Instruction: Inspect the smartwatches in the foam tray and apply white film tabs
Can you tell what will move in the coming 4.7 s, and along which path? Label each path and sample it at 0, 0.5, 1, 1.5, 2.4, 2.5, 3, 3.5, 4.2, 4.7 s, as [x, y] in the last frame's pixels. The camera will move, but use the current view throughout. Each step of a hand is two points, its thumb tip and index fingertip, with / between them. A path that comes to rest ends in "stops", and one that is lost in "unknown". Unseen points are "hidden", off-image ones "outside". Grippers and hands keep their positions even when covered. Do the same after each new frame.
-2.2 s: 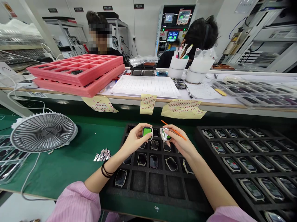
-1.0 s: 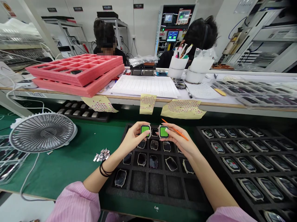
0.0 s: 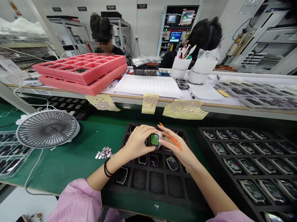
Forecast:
orange stick tool: [172, 138] [177, 139] [177, 140] [203, 146] [205, 148] [203, 149] [203, 150] [202, 151] [179, 137] [185, 134]
smartwatch: [155, 140] [156, 142] [158, 145] [155, 140] [155, 139] [156, 139] [156, 141] [156, 140] [157, 140] [153, 137]
smartwatch: [160, 138] [163, 141] [165, 144] [162, 138] [162, 137] [162, 137] [163, 139] [163, 138] [163, 137] [166, 135]
left hand: [154, 143]/[159, 134] [159, 147]/[163, 135] [159, 149]/[165, 137] [156, 145]/[161, 132] [155, 143]/[162, 130] [156, 144]/[162, 130] [157, 145]/[163, 132] [157, 144]/[162, 131] [161, 145]/[162, 132] [158, 143]/[156, 130]
right hand: [160, 141]/[157, 125] [164, 142]/[157, 134] [162, 146]/[158, 135] [211, 139]/[183, 140] [199, 139]/[182, 142] [198, 141]/[180, 143] [197, 141]/[180, 144] [194, 141]/[176, 144] [161, 141]/[170, 140] [168, 133]/[177, 134]

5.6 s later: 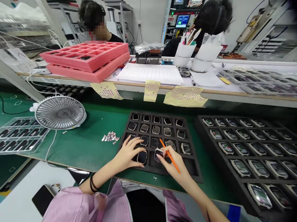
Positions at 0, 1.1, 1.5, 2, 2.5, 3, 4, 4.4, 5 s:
orange stick tool: [170, 155] [101, 130] [100, 134] stops
smartwatch: [159, 155] [154, 160] stops
smartwatch: [135, 117] [135, 117] [135, 117] [136, 116] hidden hidden hidden hidden [146, 150]
smartwatch: [146, 118] [146, 118] [146, 118] [146, 118] [146, 118] hidden hidden hidden [148, 150]
smartwatch: [157, 120] [157, 120] [157, 120] [157, 120] [157, 120] [155, 116] hidden hidden [151, 149]
smartwatch: [168, 121] [168, 121] [168, 121] [168, 121] [168, 121] [168, 121] [170, 120] [169, 119] [153, 149]
left hand: [144, 167]/[145, 150] [95, 135]/[96, 134] [130, 119]/[133, 116] [135, 121]/[138, 114] [145, 123]/[150, 115] [153, 118]/[156, 113] [170, 124]/[172, 120] [169, 123]/[173, 114] [147, 153]/[153, 143]
right hand: [159, 154]/[165, 157] [150, 171]/[148, 153] [152, 174]/[145, 159] [155, 173]/[146, 162] [155, 172]/[145, 161] [155, 172]/[146, 161] [155, 172]/[147, 162] [154, 177]/[147, 164] [145, 151]/[146, 137]

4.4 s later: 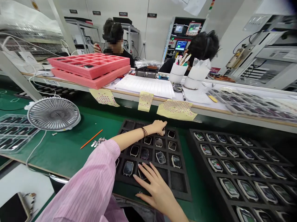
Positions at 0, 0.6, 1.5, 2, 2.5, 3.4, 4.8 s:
smartwatch: hidden [133, 161] [112, 157] [113, 156] [113, 157] [108, 168] [107, 172]
smartwatch: hidden [136, 161] [116, 157] [117, 157] [119, 157] [115, 167] [114, 173]
smartwatch: hidden [138, 160] [119, 157] [121, 156] [122, 156] [120, 165] [118, 172]
smartwatch: [162, 131] [141, 160] [124, 155] [125, 155] [127, 155] [124, 162] [122, 170]
left hand: [162, 135]/[166, 126] [135, 164]/[141, 154] [102, 152]/[101, 147] [103, 153]/[104, 155] [104, 160]/[111, 160] [110, 176]/[112, 177] [110, 180]/[111, 166]
right hand: [140, 193]/[134, 177] [132, 161]/[136, 147] [119, 152]/[120, 144] [123, 151]/[121, 144] [125, 150]/[120, 143] [121, 157]/[113, 165] [116, 166]/[113, 161]

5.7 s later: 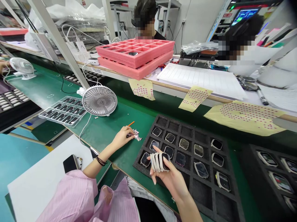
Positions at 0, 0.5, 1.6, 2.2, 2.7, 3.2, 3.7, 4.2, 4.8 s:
smartwatch: [152, 162] [154, 161] [154, 169] [151, 166] [154, 163] [153, 168] [152, 173] [140, 180] [152, 160]
smartwatch: [155, 162] [157, 160] [157, 169] [155, 166] [157, 162] [157, 166] [156, 172] [143, 179] [155, 160]
smartwatch: [159, 162] [161, 160] [160, 169] [158, 166] [161, 161] [160, 164] [159, 170] [146, 178] [158, 160]
smartwatch: [164, 162] [166, 159] [164, 168] [163, 165] [166, 160] [164, 161] [164, 168] [150, 176] [163, 161]
left hand: [135, 136]/[134, 136] [146, 149]/[144, 149] [155, 172]/[152, 164] [140, 138]/[141, 137] [142, 135]/[143, 136] [157, 163]/[156, 166] [155, 175]/[154, 167] [145, 176]/[148, 159] [138, 140]/[137, 141]
right hand: [162, 155]/[154, 144] [164, 153]/[154, 143] [160, 162]/[152, 153] [160, 159]/[154, 148] [164, 155]/[155, 146] [162, 156]/[153, 160] [159, 163]/[152, 167] [147, 173]/[140, 163] [161, 156]/[157, 143]

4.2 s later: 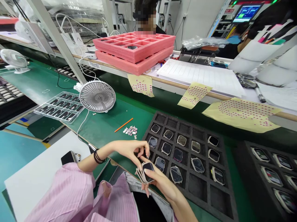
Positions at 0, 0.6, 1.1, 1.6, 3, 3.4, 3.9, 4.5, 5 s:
smartwatch: [138, 175] [151, 156] hidden hidden [187, 139] [175, 117] [179, 122] [180, 122] [167, 116]
smartwatch: [141, 175] [153, 156] [166, 154] [177, 147] [197, 142] [213, 131] [208, 132] stops
smartwatch: [144, 173] [156, 156] [169, 155] [179, 151] [199, 142] [217, 136] [212, 136] stops
smartwatch: [148, 172] [161, 157] [173, 157] [184, 157] [205, 144] [223, 139] [218, 139] stops
left hand: [143, 172]/[146, 156] [136, 137]/[136, 138] [166, 150]/[171, 147] [175, 162]/[181, 152] [197, 152]/[213, 135] [197, 128]/[189, 106] [185, 120]/[191, 115] [186, 121]/[190, 117] [168, 113]/[173, 110]
right hand: [146, 169]/[139, 159] [159, 153]/[156, 140] [171, 153]/[174, 140] [178, 153]/[185, 141] [193, 144]/[189, 134] [212, 132]/[206, 123] [208, 133]/[202, 124] stops

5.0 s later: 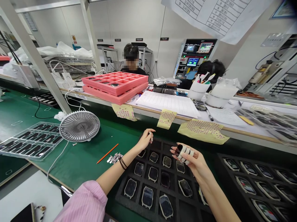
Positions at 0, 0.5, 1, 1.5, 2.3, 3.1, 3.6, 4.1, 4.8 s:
smartwatch: [151, 138] [146, 137] [145, 140] [142, 141] stops
smartwatch: [180, 150] [181, 149] [162, 153] [162, 151] [156, 144] stops
smartwatch: [185, 154] [185, 151] [166, 154] [167, 153] [166, 147] stops
smartwatch: [190, 157] [188, 153] [169, 155] [170, 154] [177, 148] hidden hidden [179, 150] [179, 150]
smartwatch: [193, 157] [193, 157] [193, 157] [193, 157] [193, 157] [196, 156] [197, 153] [199, 166] hidden
left hand: [151, 136]/[155, 132] [146, 138]/[150, 136] [145, 143]/[149, 139] [160, 159]/[166, 141] [161, 150]/[163, 140] [189, 156]/[194, 155] [195, 159]/[200, 152] [194, 174]/[207, 171] [176, 169]/[186, 164]
right hand: [181, 152]/[178, 144] [180, 148]/[178, 143] [161, 153]/[161, 147] [162, 152]/[161, 147] [174, 148]/[172, 142] [153, 191]/[150, 170] unknown

